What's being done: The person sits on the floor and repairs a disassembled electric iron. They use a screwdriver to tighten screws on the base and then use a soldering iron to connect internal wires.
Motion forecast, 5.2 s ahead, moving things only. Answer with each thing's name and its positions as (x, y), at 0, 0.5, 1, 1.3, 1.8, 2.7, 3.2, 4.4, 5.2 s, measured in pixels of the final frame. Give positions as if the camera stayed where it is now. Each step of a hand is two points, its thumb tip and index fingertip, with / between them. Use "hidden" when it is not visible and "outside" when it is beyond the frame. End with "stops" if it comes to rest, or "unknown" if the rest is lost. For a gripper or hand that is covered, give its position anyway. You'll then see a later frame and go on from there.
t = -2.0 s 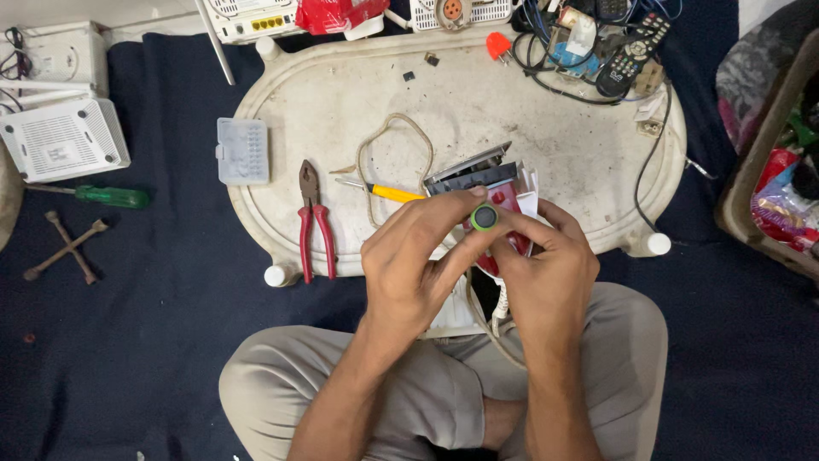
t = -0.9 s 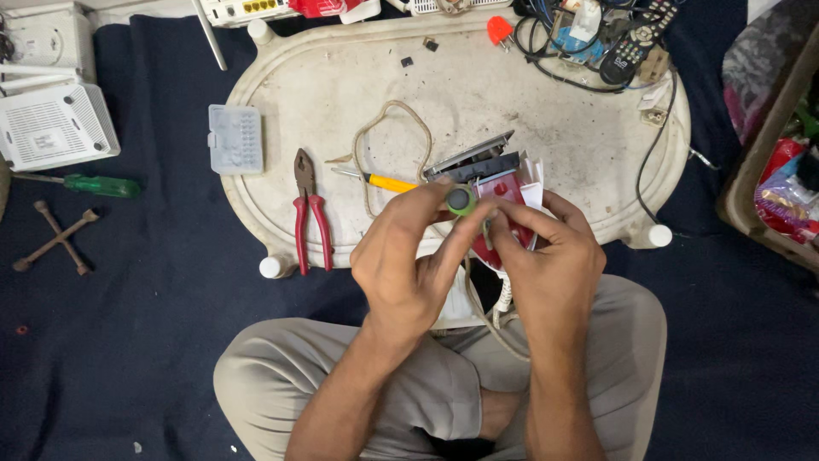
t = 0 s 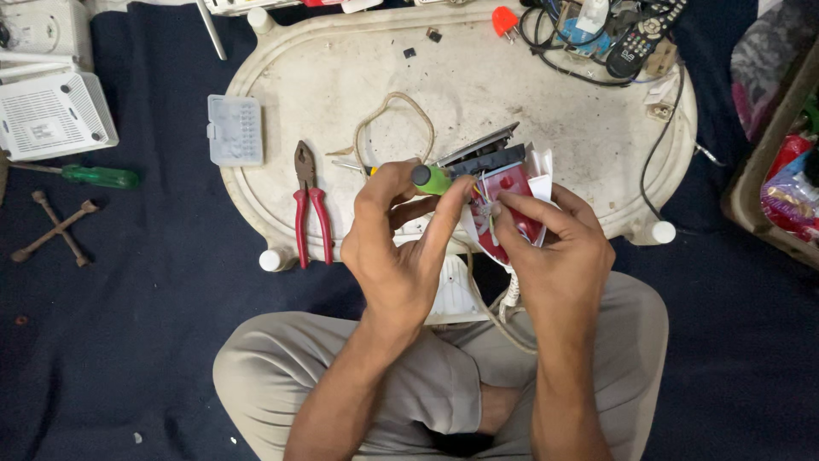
light green precision screwdriver: (438, 183) (447, 190) (460, 197) (459, 197) (479, 207) hidden hidden hidden (484, 230)
left hand: (462, 189)/(407, 161) (469, 195)/(413, 169) (484, 203)/(432, 176) (485, 205)/(433, 180) (499, 211)/(454, 189) (501, 244)/(497, 207) (512, 259)/(501, 233) (504, 255)/(494, 231) (510, 254)/(484, 225)

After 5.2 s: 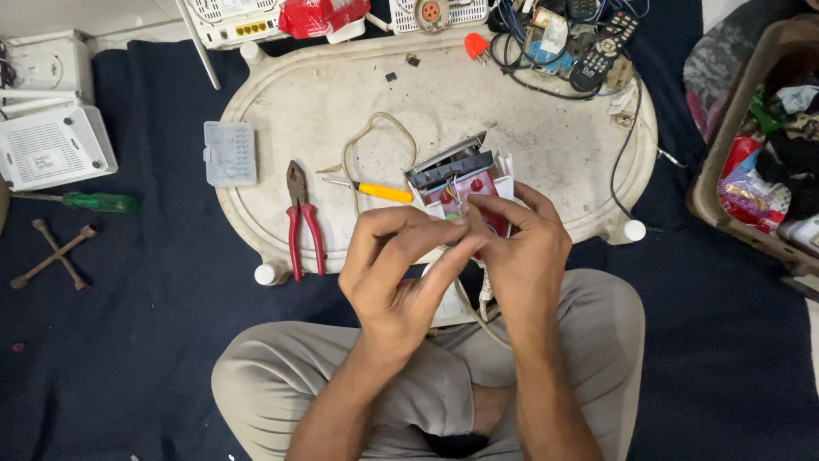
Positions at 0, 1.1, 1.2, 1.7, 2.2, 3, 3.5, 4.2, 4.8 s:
light green precision screwdriver: (454, 220) (455, 231) (452, 231) (459, 234) (465, 238) (453, 225) (445, 230) (342, 186) (387, 222)
left hand: (479, 241)/(453, 215) (478, 236)/(445, 217) (468, 238)/(439, 220) (484, 237)/(451, 220) (476, 254)/(447, 237) (476, 224)/(440, 214) (451, 243)/(427, 223) (322, 174)/(290, 170) (382, 209)/(363, 202)
right hand: (471, 211)/(482, 192) (468, 214)/(480, 193) (466, 214)/(478, 192) (470, 215)/(477, 191) (473, 214)/(483, 195) (462, 215)/(466, 191) (467, 214)/(475, 193) (474, 211)/(483, 190) (466, 217)/(474, 198)

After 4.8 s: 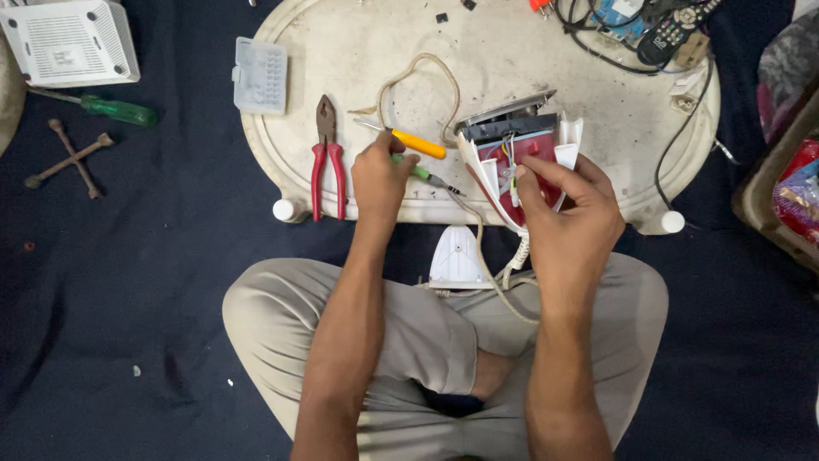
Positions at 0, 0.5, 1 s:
left hand: (418, 158)/(398, 148) (373, 172)/(373, 175) (452, 164)/(443, 136)

